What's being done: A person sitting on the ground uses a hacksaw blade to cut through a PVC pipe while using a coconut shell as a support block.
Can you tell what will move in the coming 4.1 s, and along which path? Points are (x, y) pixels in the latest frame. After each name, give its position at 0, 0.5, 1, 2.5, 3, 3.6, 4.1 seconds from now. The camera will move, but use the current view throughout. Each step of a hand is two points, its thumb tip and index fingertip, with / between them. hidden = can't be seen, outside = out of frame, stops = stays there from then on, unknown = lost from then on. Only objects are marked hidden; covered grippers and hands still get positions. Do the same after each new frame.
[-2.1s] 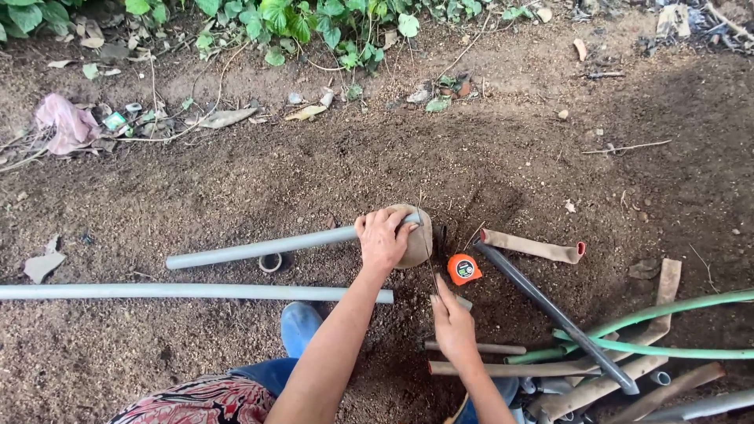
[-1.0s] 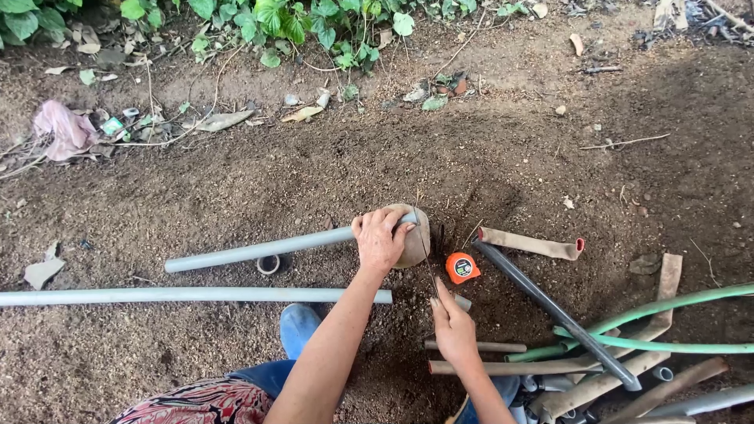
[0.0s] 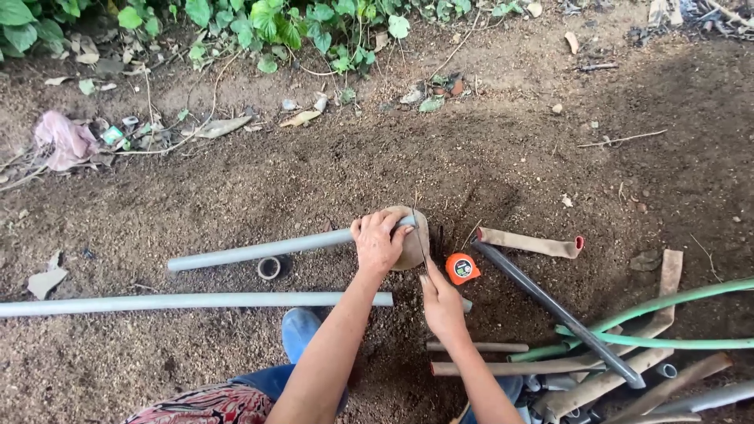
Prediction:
right hand: (423, 279)/(425, 257) (434, 303)/(435, 277) (425, 298)/(430, 271) (429, 293)/(431, 269) (425, 277)/(427, 255) (434, 309)/(435, 283) (421, 304)/(426, 277)

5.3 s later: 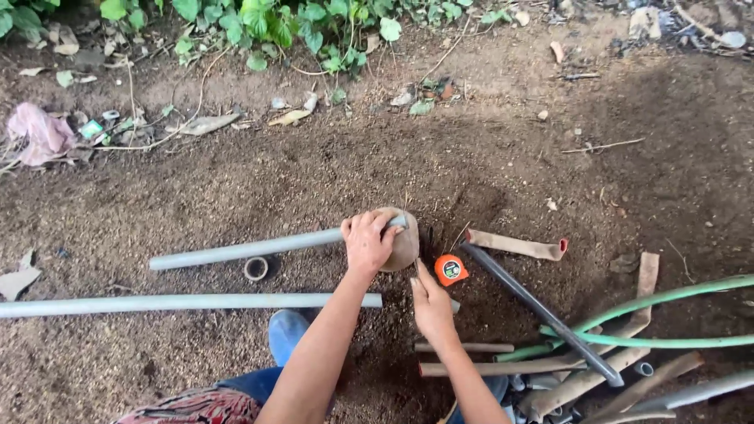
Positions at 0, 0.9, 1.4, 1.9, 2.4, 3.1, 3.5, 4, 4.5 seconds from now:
right hand: (414, 284)/(420, 261) (424, 310)/(427, 285) (419, 292)/(422, 269) (417, 294)/(422, 270) (419, 314)/(423, 286) (422, 304)/(425, 279) (420, 304)/(422, 282) (419, 290)/(420, 269) (418, 291)/(422, 268)

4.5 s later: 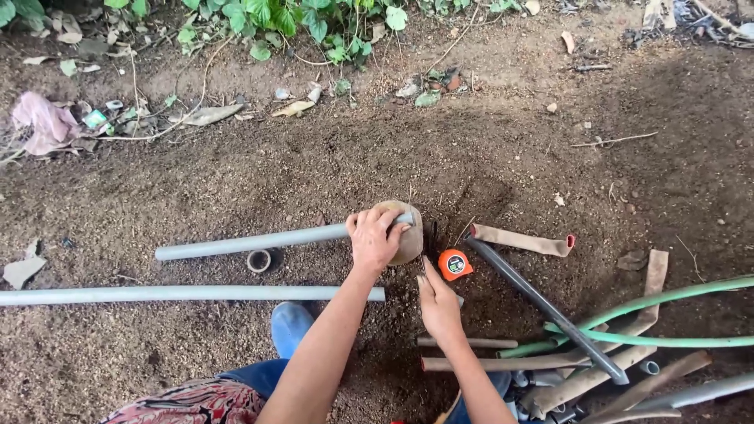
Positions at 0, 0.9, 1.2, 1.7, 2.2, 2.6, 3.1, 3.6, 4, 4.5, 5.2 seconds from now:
right hand: (421, 283)/(425, 260) (423, 306)/(426, 276) (420, 289)/(424, 264) (426, 307)/(429, 279) (421, 282)/(423, 260) (422, 284)/(424, 262) (417, 280)/(423, 256) (422, 303)/(424, 277) (424, 308)/(427, 280) (421, 299)/(425, 275) (427, 316)/(427, 285)

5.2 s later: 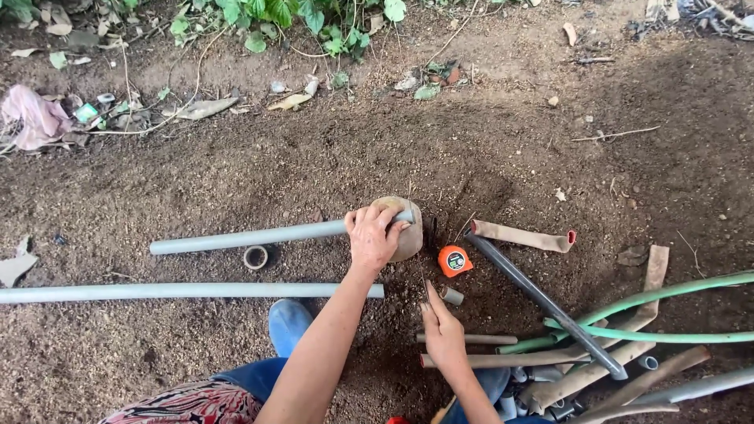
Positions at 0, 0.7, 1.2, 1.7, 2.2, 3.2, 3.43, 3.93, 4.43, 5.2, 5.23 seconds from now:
thin hacksaw blade: (419, 249) (418, 246) (417, 241) (418, 233) (417, 239) (468, 264) (485, 258) (439, 199) (422, 216) (413, 213) (406, 209)
shorter gray PVC pipe: (282, 234) (278, 235) (279, 234) (284, 235) (282, 237) (349, 296) (349, 296) (349, 296) (349, 296) (268, 198) (260, 196)
left hand: (405, 222)/(399, 208) (404, 220)/(397, 209) (405, 222)/(398, 207) (407, 223)/(401, 207) (402, 220)/(398, 208) (214, 335)/(193, 330) (220, 355)/(202, 354) outside unknown
right hand: (427, 316)/(428, 285) (423, 305)/(426, 278) (424, 291)/(424, 268) (420, 272)/(423, 251) (421, 290)/(424, 265) (472, 314)/(471, 288) (484, 312)/(483, 285) (438, 252)/(437, 230) (431, 265)/(430, 242) (421, 259)/(422, 238) (416, 259)/(418, 236)

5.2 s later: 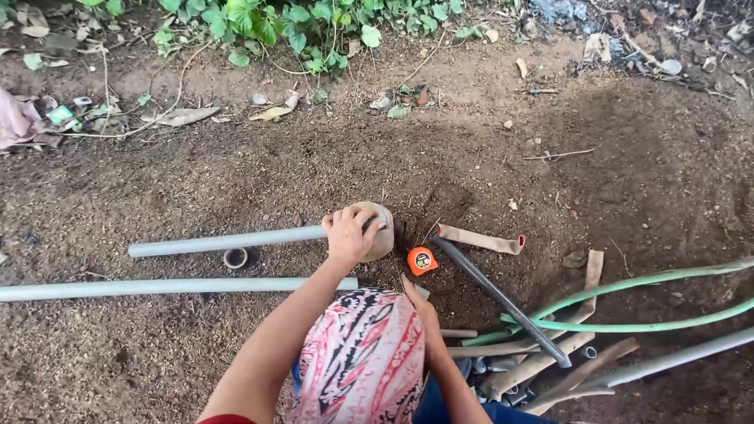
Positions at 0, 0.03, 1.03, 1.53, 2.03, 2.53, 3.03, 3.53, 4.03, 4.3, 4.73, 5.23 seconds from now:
thin hacksaw blade: (394, 252) (387, 247) (399, 235) (392, 238) (391, 237) (394, 246) (394, 249) (393, 246) (395, 255) stops
shorter gray PVC pipe: (258, 239) (251, 237) (287, 204) (278, 211) (278, 218) stops
right hand: (399, 296)/(402, 275) (395, 296)/(398, 273) (398, 276)/(404, 257) (390, 273)/(394, 255) (392, 273)/(395, 255) (395, 291)/(399, 271) (397, 300)/(401, 279) (394, 292)/(397, 272) (397, 305)/(402, 282) (394, 294)/(398, 274) (396, 305)/(400, 281) (397, 305)/(402, 283)

